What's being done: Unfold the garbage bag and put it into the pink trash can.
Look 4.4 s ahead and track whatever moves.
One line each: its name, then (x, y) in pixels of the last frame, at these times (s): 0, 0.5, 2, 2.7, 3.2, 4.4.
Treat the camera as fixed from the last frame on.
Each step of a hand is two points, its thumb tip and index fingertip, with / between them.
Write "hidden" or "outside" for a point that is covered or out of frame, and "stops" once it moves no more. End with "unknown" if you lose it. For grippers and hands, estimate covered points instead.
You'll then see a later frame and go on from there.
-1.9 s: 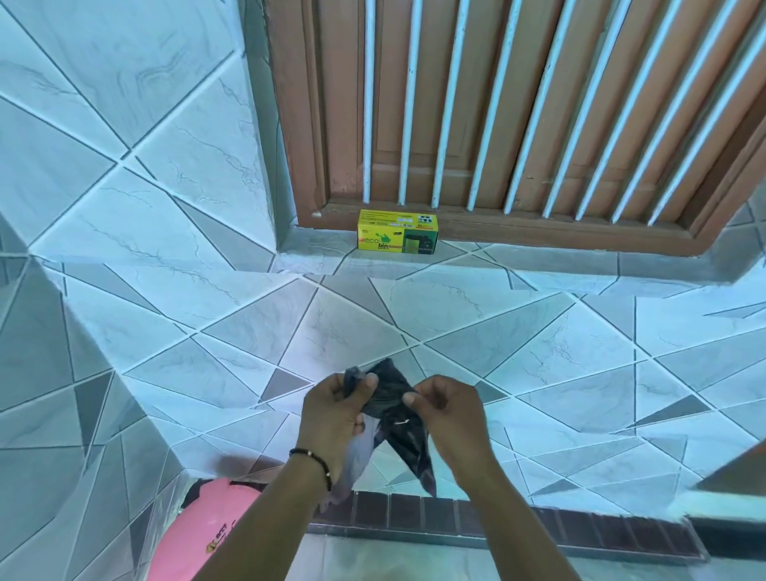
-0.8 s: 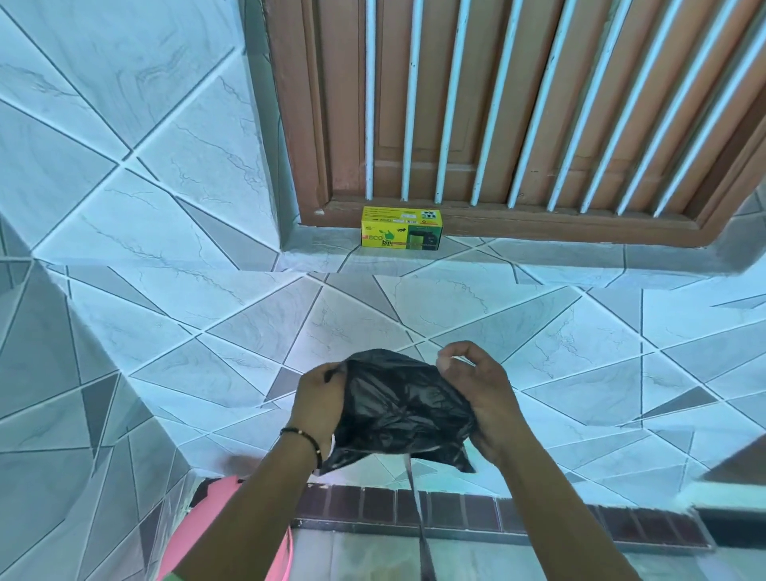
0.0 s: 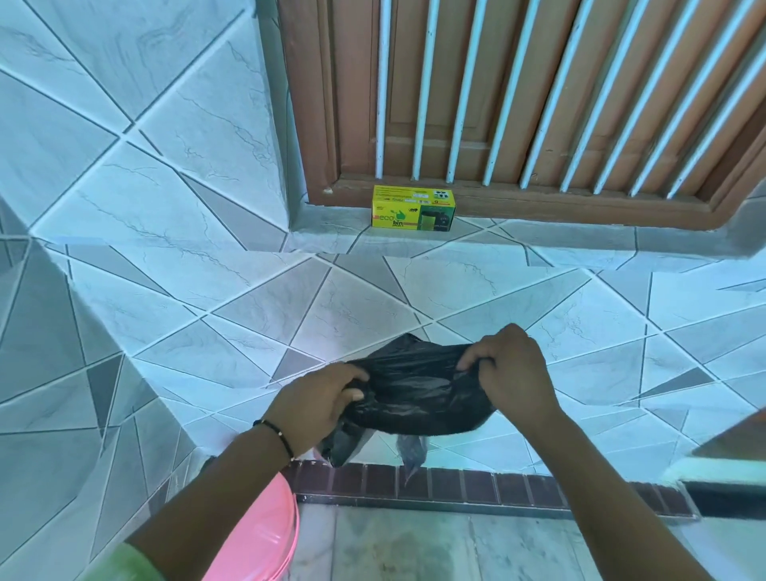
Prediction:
black garbage bag: (413, 389) (351, 414) (394, 466) (352, 531) (352, 518) (340, 519)
left hand: (358, 384)/(371, 373) (300, 374)/(300, 358) (185, 524)/(195, 475) (308, 511)/(330, 549) (170, 550)/(181, 521) (154, 506)/(180, 464)
right hand: (496, 358)/(459, 365) (410, 416)/(388, 418) (593, 501)/(547, 462) (354, 535)/(321, 531) (568, 553)/(544, 515) (494, 514)/(474, 487)

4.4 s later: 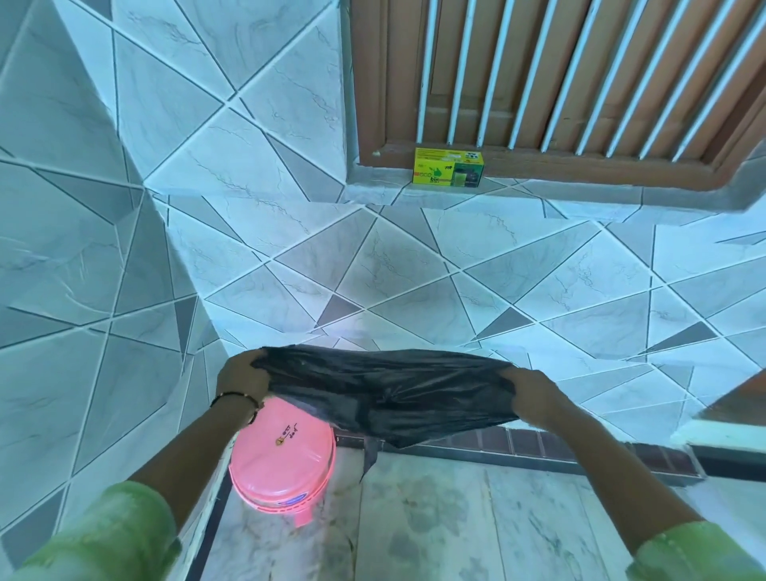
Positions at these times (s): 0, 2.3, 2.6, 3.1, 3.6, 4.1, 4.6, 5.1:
black garbage bag: (389, 393) (366, 444) (339, 455) (276, 361) (262, 376) (251, 414) (250, 400) (271, 447)
left hand: (254, 374)/(267, 352) (261, 422)/(251, 379) (222, 448)/(205, 407) (156, 413)/(157, 371) (161, 423)/(152, 377) (191, 432)/(190, 407) (217, 416)/(217, 410) (245, 479)/(236, 470)
right hand: (508, 392)/(493, 379) (495, 385)/(463, 355) (469, 392)/(433, 349) (408, 334)/(381, 302) (371, 335)/(363, 311) (314, 385)/(295, 360) (291, 398)/(275, 389) (312, 442)/(300, 436)

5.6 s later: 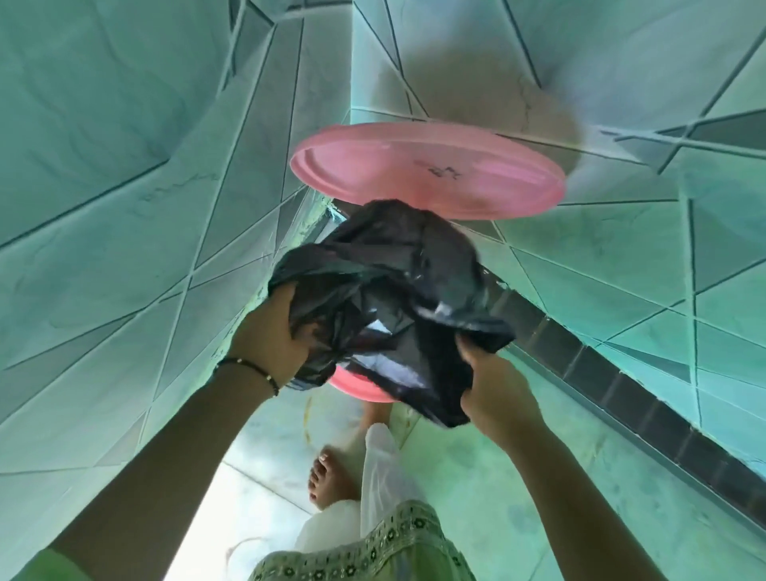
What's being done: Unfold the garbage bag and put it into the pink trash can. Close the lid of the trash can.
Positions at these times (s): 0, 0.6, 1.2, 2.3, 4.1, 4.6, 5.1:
black garbage bag: (389, 305) (371, 333) (372, 350) (384, 316) (385, 318) hidden hidden
pink trash can lid: (427, 169) (427, 169) (427, 169) (427, 169) hidden hidden (389, 309)
left hand: (306, 324)/(298, 277) (294, 338)/(273, 297) (278, 387)/(264, 355) (332, 222)/(321, 245) unknown
right hand: (477, 387)/(454, 337) (483, 348)/(469, 291) (485, 407)/(473, 378) (467, 270)/(461, 256) unknown

